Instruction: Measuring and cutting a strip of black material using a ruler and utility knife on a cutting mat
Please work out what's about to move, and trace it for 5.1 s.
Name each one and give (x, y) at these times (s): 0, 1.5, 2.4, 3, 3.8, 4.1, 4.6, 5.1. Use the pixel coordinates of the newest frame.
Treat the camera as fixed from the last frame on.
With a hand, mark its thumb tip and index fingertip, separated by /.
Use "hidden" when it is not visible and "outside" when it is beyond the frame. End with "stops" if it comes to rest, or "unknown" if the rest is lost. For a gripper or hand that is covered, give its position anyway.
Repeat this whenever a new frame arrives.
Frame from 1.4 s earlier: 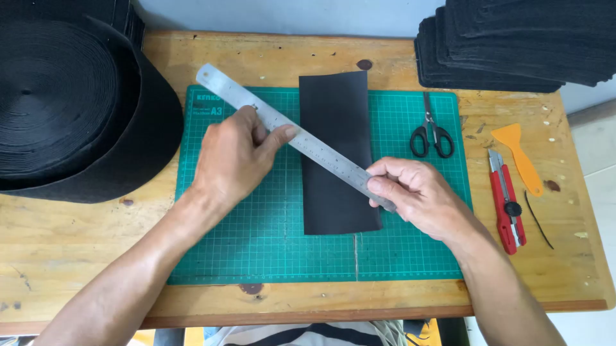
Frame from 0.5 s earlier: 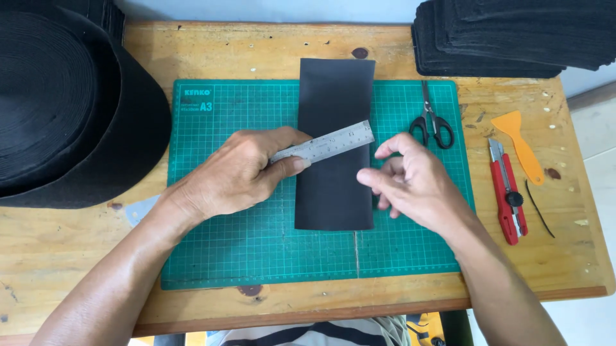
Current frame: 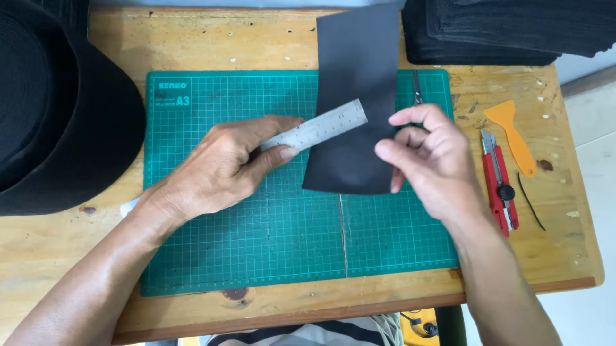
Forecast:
steel ruler: (245, 161) (190, 159) (252, 157) (247, 174) (247, 203) (246, 208) (249, 213) (250, 217)
black rectangular strip of material: (354, 104) (362, 126) (334, 129) (327, 129) (328, 114) (327, 118) stops
left hand: (290, 155)/(303, 123) (265, 174)/(231, 90) (307, 143)/(307, 106) (306, 162)/(320, 143) (300, 194)/(325, 176) (304, 196)/(326, 179) (295, 200)/(323, 180) (298, 206)/(316, 189)
right hand: (378, 147)/(389, 125) (404, 150)/(397, 120) (366, 174)/(370, 143) (365, 166)/(372, 152) (371, 153)/(372, 151) (368, 157)/(369, 153) (366, 167)/(361, 158) (367, 168)/(360, 159)

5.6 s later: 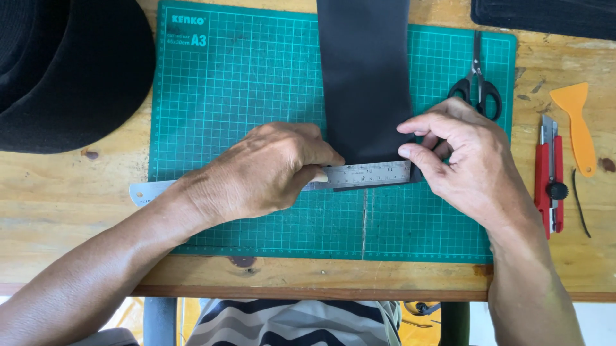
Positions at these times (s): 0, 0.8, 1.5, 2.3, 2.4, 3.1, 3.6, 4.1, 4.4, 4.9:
steel ruler: (270, 184) (272, 182) (268, 188) (278, 173) (276, 173) (267, 162) (272, 164) (266, 166) (267, 165) (268, 161)
black rectangular strip of material: (367, 85) (367, 84) (359, 80) (370, 73) (370, 66) (370, 62) (372, 69) stops
left hand: (320, 174)/(342, 164) (316, 170)/(324, 173) (330, 168)/(337, 144) (333, 139)/(344, 93) (332, 133)/(344, 89) (334, 115)/(341, 74) (312, 179)/(332, 153) (312, 182)/(330, 159) (312, 182)/(331, 160) (312, 174)/(331, 155)
right hand: (405, 145)/(401, 132) (413, 140)/(404, 133) (395, 178)/(395, 157) (389, 158)/(391, 130) (391, 149)/(396, 134) (394, 147)/(401, 127) (403, 161)/(402, 136) (400, 174)/(403, 147) (404, 169)/(404, 147) (408, 169)/(402, 145)

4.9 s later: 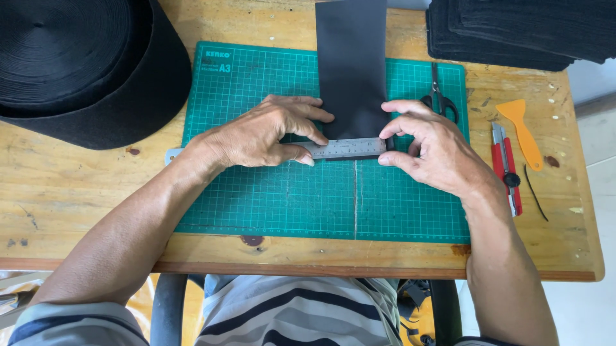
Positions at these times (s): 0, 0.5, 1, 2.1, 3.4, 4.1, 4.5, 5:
red utility knife: (506, 171) (506, 171) (506, 171) (506, 171) (506, 171) (505, 170) (505, 170) (461, 204)
left hand: (311, 160)/(326, 145) (311, 164)/(326, 148) (310, 167)/(326, 149) (312, 165)/(325, 149) (358, 151)/(368, 157) (366, 149)/(367, 159) (363, 152)/(369, 157) (361, 154)/(370, 156)
right hand: (387, 158)/(381, 140) (386, 158)/(382, 142) (385, 158)/(382, 143) (388, 148)/(382, 141) (387, 147)/(384, 139) (489, 101)/(490, 98) (494, 152)/(511, 151) (447, 183)/(449, 153)

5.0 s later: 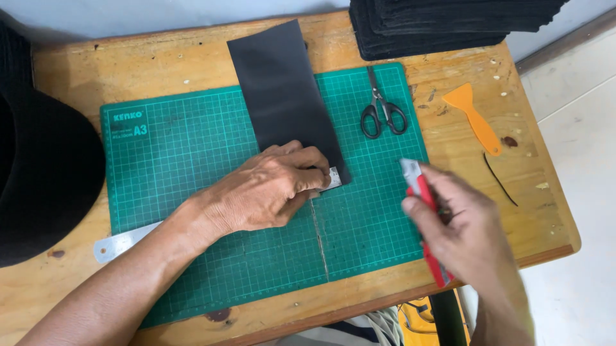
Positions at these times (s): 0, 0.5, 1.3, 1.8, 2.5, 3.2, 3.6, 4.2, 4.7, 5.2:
red utility knife: (427, 223) (380, 229) (373, 224) (373, 228) (372, 233) (368, 226) (361, 220) (407, 222) (447, 193) (447, 193)
left hand: (313, 194)/(322, 194) (313, 193)/(333, 191) (315, 194)/(333, 190) (309, 190)/(329, 192) (307, 186)/(328, 193) (312, 187)/(328, 191) (307, 187)/(331, 191) (314, 190)/(330, 191) (312, 190)/(334, 189) (315, 184)/(330, 183)
right hand: (408, 206)/(404, 170) (356, 216)/(359, 181) (352, 215)/(354, 181) (346, 219)/(347, 183) (353, 221)/(356, 187) (348, 214)/(351, 178) (351, 212)/(348, 177) (390, 203)/(396, 168) (355, 178)/(341, 172) (343, 182)/(340, 179)

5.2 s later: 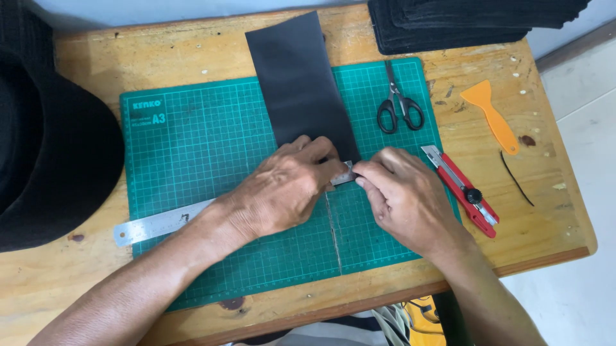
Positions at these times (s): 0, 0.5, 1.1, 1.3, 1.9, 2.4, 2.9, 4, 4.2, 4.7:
steel ruler: (235, 203) (233, 211) (219, 190) (211, 182) (205, 166) (244, 165) (247, 147) (250, 162) (250, 162) (243, 160)
black rectangular strip of material: (304, 102) (303, 105) (322, 146) (324, 185) (325, 212) (356, 227) stops
left hand: (332, 177)/(347, 177) (324, 185)/(329, 183) (297, 145)/(310, 137) (279, 126)/(297, 115) (285, 130)/(303, 116) (329, 140)/(345, 128) (330, 126)/(346, 125) (285, 168)/(291, 152) (281, 165)/(291, 154) (276, 158)/(286, 147)
right hand: (361, 176)/(357, 173) (365, 168)/(360, 156) (378, 213)/(371, 196) (383, 243)/(374, 227) (354, 221)/(362, 203) (382, 237)/(383, 229) (368, 183)/(375, 154) (365, 167)/(376, 129) (366, 164)/(363, 128) (365, 164)/(365, 126)

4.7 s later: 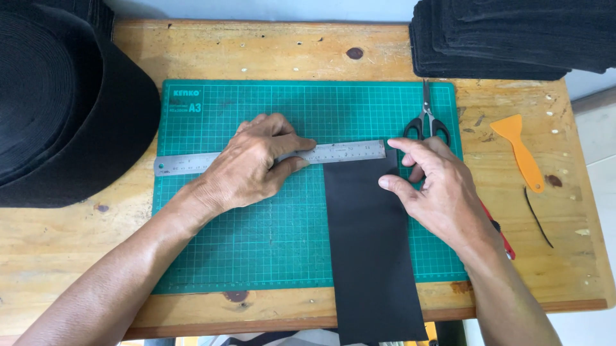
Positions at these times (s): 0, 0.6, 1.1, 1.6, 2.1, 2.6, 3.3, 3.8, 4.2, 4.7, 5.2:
right hand: (386, 179)/(391, 142) (389, 179)/(384, 143) (389, 179)/(383, 143) (387, 180)/(385, 143) (402, 175)/(389, 158) (399, 180)/(391, 152) stops

